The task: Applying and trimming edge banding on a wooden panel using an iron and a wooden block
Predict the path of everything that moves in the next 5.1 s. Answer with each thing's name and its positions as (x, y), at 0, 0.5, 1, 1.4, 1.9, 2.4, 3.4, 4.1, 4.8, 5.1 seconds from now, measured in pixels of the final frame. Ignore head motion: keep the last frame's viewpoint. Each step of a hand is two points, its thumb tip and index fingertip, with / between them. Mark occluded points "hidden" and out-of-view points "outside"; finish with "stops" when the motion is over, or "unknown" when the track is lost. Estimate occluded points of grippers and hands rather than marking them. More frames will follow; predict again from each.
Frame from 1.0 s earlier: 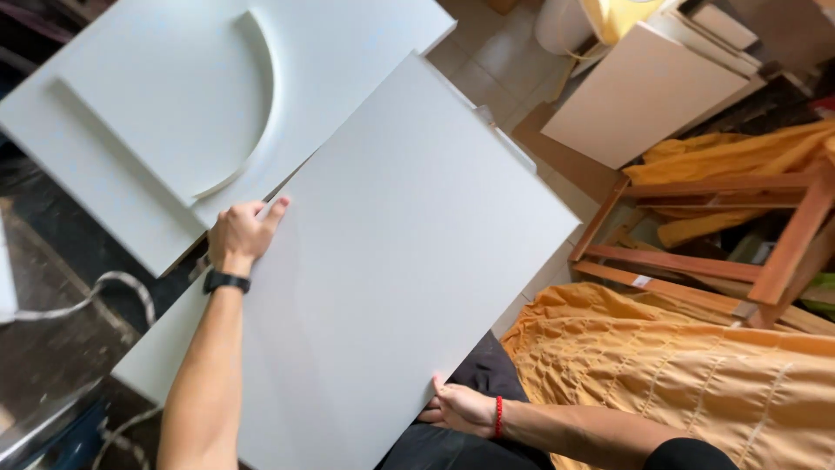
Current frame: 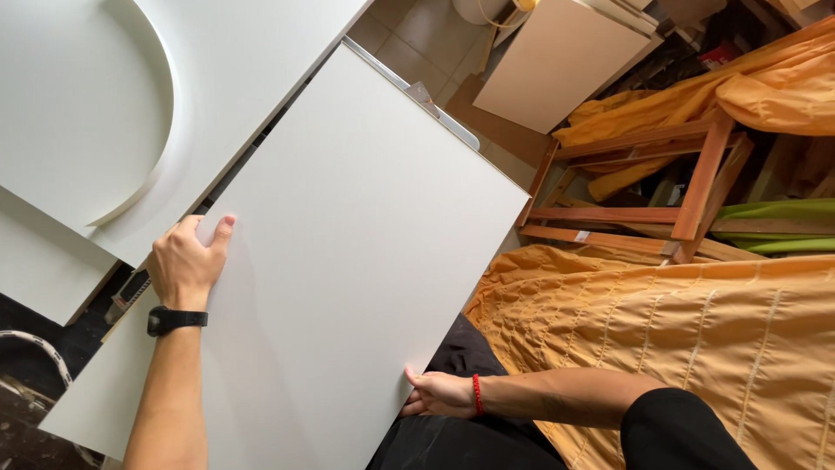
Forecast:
white rectangular wooden panel: (307, 294) (299, 292) (299, 293) (299, 294) (322, 272) (324, 250) (334, 259) (356, 249) (355, 234) (347, 232)
dark sanding block: (420, 95) (420, 95) (420, 95) (420, 95) (420, 95) (420, 95) (420, 95) (420, 95) (422, 86) (439, 36)
left hand: (230, 218)/(204, 227) (236, 218)/(206, 243) (246, 222)/(202, 213) (248, 220)/(200, 211) (241, 225)/(204, 221) (239, 217)/(206, 218) (240, 230)/(208, 229) (238, 227)/(206, 225) (240, 194)/(213, 198) (244, 182)/(210, 195)
right hand: (406, 367)/(384, 395) (404, 366)/(397, 404) (399, 380)/(404, 414) (442, 374)/(432, 383) (369, 65)/(372, 64) (360, 33)/(354, 51) (379, 30)/(368, 39) (371, 29)/(355, 42) (440, 105)/(415, 60) (455, 50)/(456, 28)

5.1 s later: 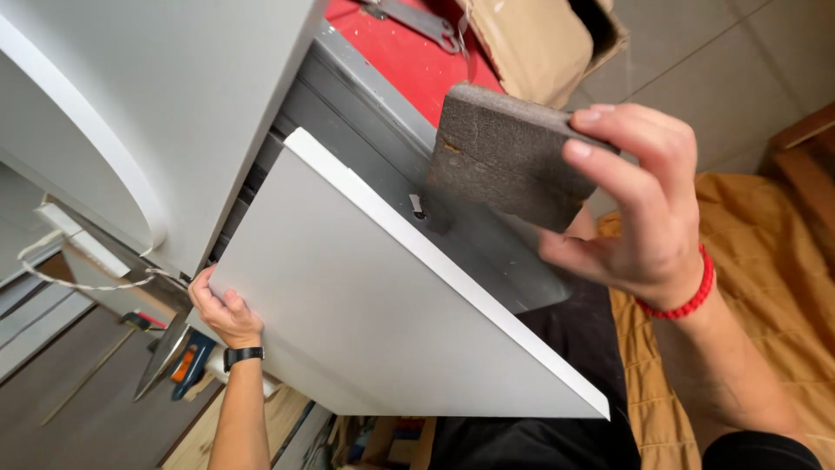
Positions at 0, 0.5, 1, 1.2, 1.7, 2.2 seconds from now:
white rectangular wooden panel: (359, 307) (382, 306) (311, 369) (322, 365) (310, 370) (327, 364)
dark sanding block: (511, 159) (444, 228) hidden hidden hidden hidden
utility knife: (194, 309) (194, 309) (194, 309) (194, 309) (233, 254) (195, 291)
left hand: (224, 295)/(213, 273) (230, 296)/(223, 271) (222, 302)/(211, 286) (251, 290)/(229, 282) (228, 307)/(214, 296) (244, 293)/(221, 284)
right hand: (530, 225)/(570, 153) (482, 263)/(444, 231) (309, 349)/(273, 334) (213, 355)/(188, 352) (235, 256)/(222, 254) (202, 297)/(184, 295)

